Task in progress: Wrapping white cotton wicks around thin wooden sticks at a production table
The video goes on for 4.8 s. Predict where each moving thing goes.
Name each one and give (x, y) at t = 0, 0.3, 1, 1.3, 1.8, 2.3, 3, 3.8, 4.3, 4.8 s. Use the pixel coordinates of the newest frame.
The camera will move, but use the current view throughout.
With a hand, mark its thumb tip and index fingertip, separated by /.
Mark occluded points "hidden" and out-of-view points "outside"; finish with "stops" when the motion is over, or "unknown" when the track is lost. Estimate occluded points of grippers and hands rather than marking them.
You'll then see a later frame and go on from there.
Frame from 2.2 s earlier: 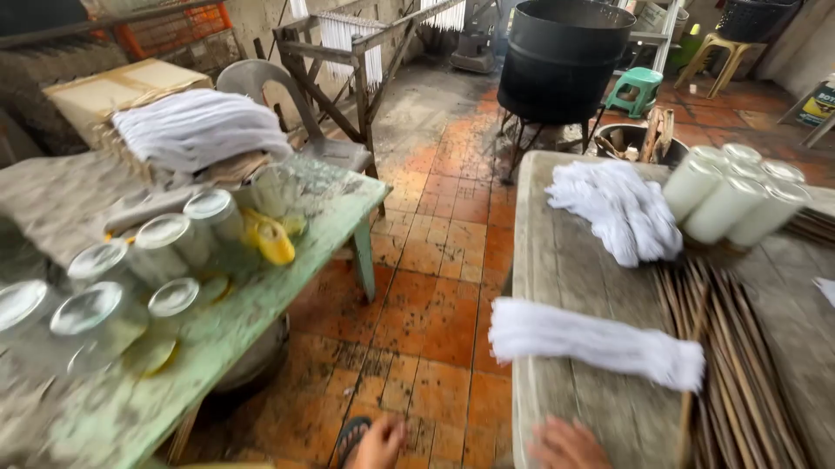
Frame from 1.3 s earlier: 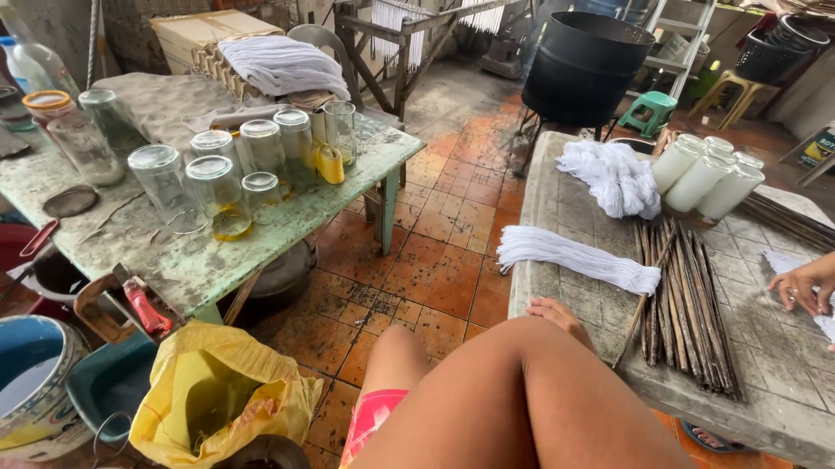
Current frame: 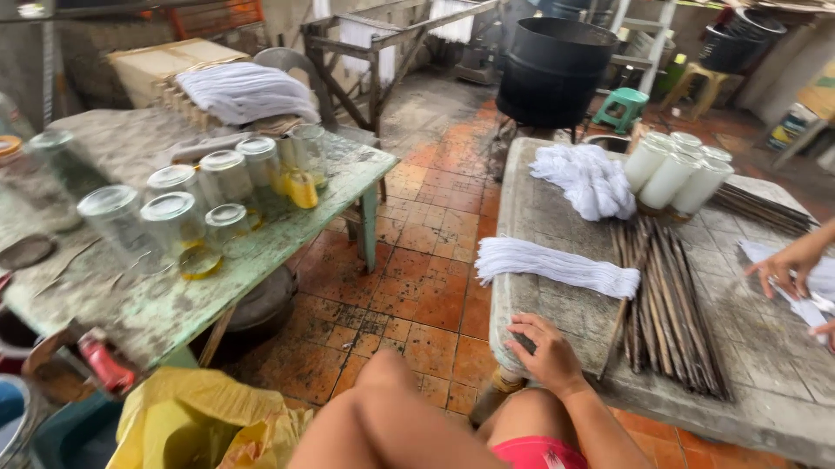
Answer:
bundle of white cotton wicks: (558, 266) (558, 266) (556, 274) (489, 293) (470, 389) (498, 374) (521, 353) (525, 368) (471, 405) (460, 412)
thin wooden stick: (622, 310) (622, 310) (625, 307) (518, 348) (459, 341) (469, 316) (499, 295) (509, 322) (488, 395) (456, 402)
right hand: (511, 341)/(511, 327) (529, 357)/(531, 344) (621, 326)/(629, 334) (577, 358)/(580, 352) (565, 389)/(552, 365) (578, 364)/(556, 335) (597, 375)/(579, 335) (612, 388)/(598, 345) (593, 361)/(595, 326) (640, 271)/(707, 259)

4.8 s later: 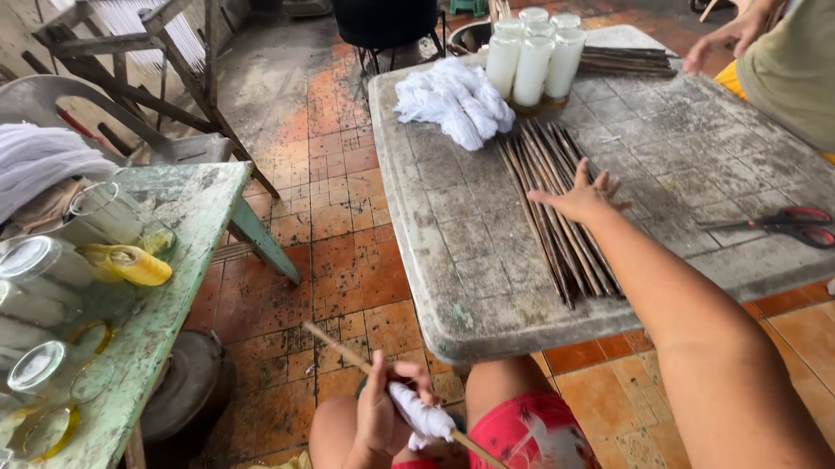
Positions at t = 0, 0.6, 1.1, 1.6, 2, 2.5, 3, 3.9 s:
bundle of white cotton wicks: (421, 414) (552, 318) (590, 336) (564, 346) (480, 365) (424, 411) (458, 383) (476, 392)
thin wooden stick: (415, 405) (566, 271) (601, 305) (559, 308) (437, 338) (398, 384) (434, 352) (473, 342)
pile of wooden sticks: (561, 211) (564, 203) (578, 230) (573, 231) (579, 236) stops
left hand: (375, 347)/(418, 367) (547, 222)/(565, 221) (586, 244)/(594, 248) (554, 265)/(563, 263) (408, 304)/(435, 285) (341, 350)/(383, 321) (478, 411)/(477, 376) (469, 379)/(463, 362)
right hand: (530, 199)/(587, 156) (558, 193)/(585, 176) (572, 222)/(588, 200) (536, 260)/(581, 195) (521, 260)/(534, 218) (471, 405)/(434, 365) (457, 401)/(456, 369) (481, 373)/(473, 355)

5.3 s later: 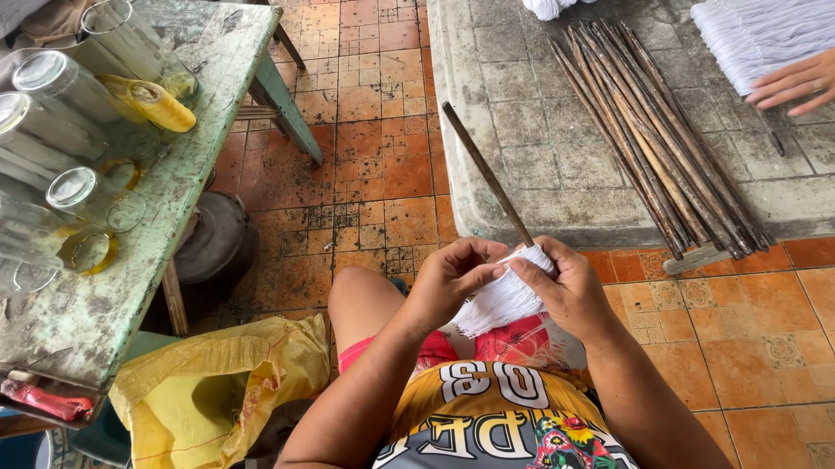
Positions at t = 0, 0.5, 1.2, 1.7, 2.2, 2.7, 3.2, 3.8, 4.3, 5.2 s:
bundle of white cotton wicks: (504, 296) (508, 295) (509, 298) (510, 299) (510, 299) (507, 304) (507, 301) (509, 299) (510, 292) (501, 275)
thin wooden stick: (528, 242) (540, 241) (536, 241) (542, 240) (540, 240) (534, 250) (535, 246) (541, 244) (523, 231) (525, 202)
left hand: (505, 261)/(502, 253) (490, 250)/(492, 253) (509, 253)/(514, 250) (510, 258)/(506, 259) (508, 257)/(507, 260) (478, 226)/(485, 228) (509, 262)/(505, 260) (504, 258)/(500, 256) (502, 242)/(501, 236) (493, 223)/(493, 222)
right hand: (515, 264)/(516, 268) (527, 262)/(524, 266) (526, 262)/(522, 261) (527, 259)/(523, 261) (526, 257)/(521, 264) (523, 271)/(522, 274) (528, 267)/(523, 261) (527, 261)/(523, 260) (523, 247)/(525, 240) (512, 224)/(509, 219)

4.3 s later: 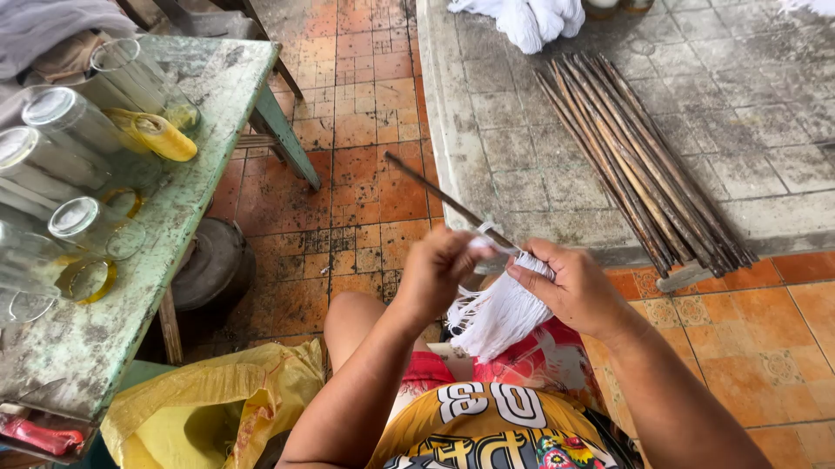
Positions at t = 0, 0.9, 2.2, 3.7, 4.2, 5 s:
bundle of white cotton wicks: (502, 309) (493, 292) (494, 290) (525, 267) (527, 272) (521, 280)
thin wooden stick: (513, 250) (513, 222) (515, 217) (560, 183) (558, 190) (543, 208)
left hand: (493, 261)/(492, 256) (484, 243)/(484, 242) (486, 237)/(485, 252) (383, 286)/(388, 269) unknown
right hand: (513, 265)/(515, 259) (502, 244)/(498, 239) (504, 244)/(505, 247) (550, 215)/(549, 213) (548, 219)/(545, 222) (542, 240)/(540, 228)

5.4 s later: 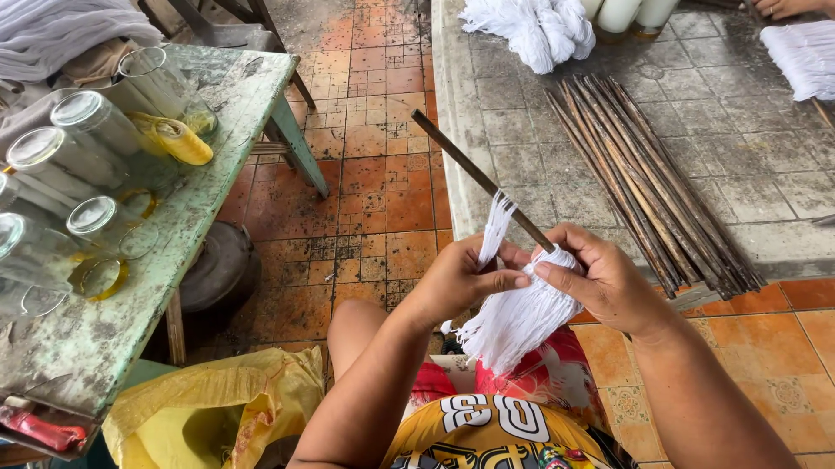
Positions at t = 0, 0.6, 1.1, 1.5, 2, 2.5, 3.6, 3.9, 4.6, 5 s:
left hand: (539, 287)/(536, 263) (535, 273)/(524, 252) (516, 239)/(509, 238) (525, 262)/(516, 253) (527, 255)/(515, 249) (512, 246)/(511, 240) (499, 229)/(499, 238) (500, 227)/(499, 231) (491, 226)/(489, 221) (523, 262)/(515, 254)
right hand: (546, 271)/(539, 260) (543, 257)/(540, 256) (535, 248)/(536, 254) (528, 248)/(526, 250) (535, 257)/(532, 244) (525, 248)/(521, 247) (530, 251)/(527, 250) (534, 258)/(532, 259) (533, 252)/(533, 256) (530, 250)/(529, 251)

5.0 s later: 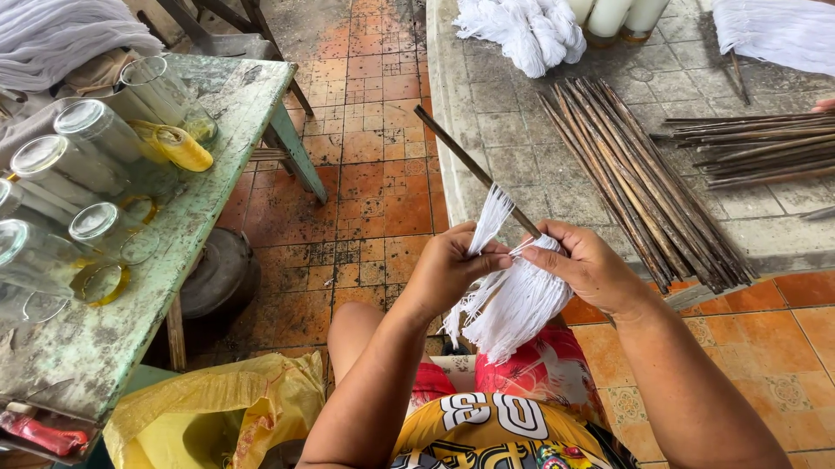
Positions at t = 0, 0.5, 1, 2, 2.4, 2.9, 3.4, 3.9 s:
bundle of white cotton wicks: (515, 302) (518, 307) (508, 326) (504, 356) (510, 356) (539, 364) (547, 354) (544, 356)
thin wooden stick: (535, 233) (527, 239) (524, 284) (515, 320) (526, 320) (549, 308) (559, 294) (548, 296)
thin wooden stick: hidden hidden hidden hidden hidden hidden (579, 193) (515, 158)
left hand: (517, 259)/(510, 252) (488, 233)/(486, 226) (381, 287)/(390, 277) (489, 260)/(498, 260) (470, 282)/(468, 297) (597, 223)/(601, 216) (599, 192)/(590, 200) (521, 177)/(518, 170)
right hand: (523, 246)/(523, 248) (524, 258)/(518, 257) (518, 270)/(509, 276) (494, 280)/(488, 275) (513, 267)/(497, 276) (555, 278)/(535, 242) (561, 271)/(543, 241) (547, 278)/(525, 245)

